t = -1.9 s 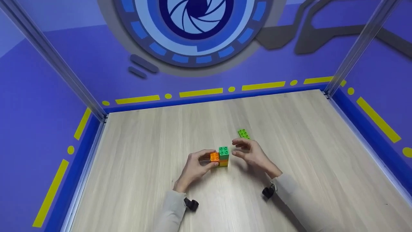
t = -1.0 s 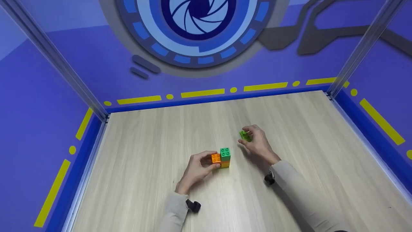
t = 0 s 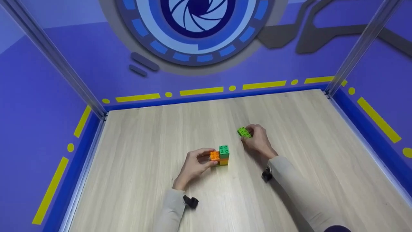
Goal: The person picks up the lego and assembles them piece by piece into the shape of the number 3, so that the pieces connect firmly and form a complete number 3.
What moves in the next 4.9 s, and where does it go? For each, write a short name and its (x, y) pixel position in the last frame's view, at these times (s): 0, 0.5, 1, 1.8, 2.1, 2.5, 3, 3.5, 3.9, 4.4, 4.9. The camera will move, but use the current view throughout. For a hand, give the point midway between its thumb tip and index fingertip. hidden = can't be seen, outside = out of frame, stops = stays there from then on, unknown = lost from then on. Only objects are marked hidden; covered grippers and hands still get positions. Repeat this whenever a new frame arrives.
lime green flat lego plate: (244, 133) (242, 130) (237, 127) (224, 133) (222, 138) (220, 143) (219, 148) stops
right hand: (246, 136) (245, 133) (239, 130) (227, 137) (225, 142) (223, 147) (223, 151) stops

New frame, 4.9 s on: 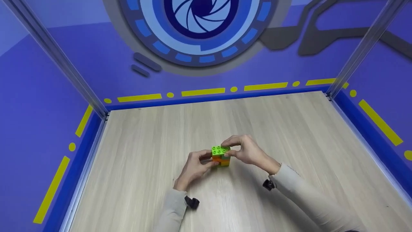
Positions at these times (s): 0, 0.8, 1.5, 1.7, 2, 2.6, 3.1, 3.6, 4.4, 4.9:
lime green flat lego plate: (221, 150) (221, 150) (221, 150) (222, 150) (221, 150) (220, 143) (221, 135) (221, 129) (221, 123) (220, 121)
green, orange and yellow lego assembly: (222, 159) (222, 159) (223, 159) (222, 159) (223, 159) (222, 156) (223, 150) (223, 144) (223, 137) (223, 134)
left hand: (220, 160) (220, 160) (220, 160) (220, 160) (220, 160) (221, 155) (220, 151) (219, 146) (219, 139) (219, 135)
right hand: (224, 153) (227, 152) (229, 157) (228, 158) (228, 158) (229, 154) (230, 150) (232, 144) (232, 137) (230, 134)

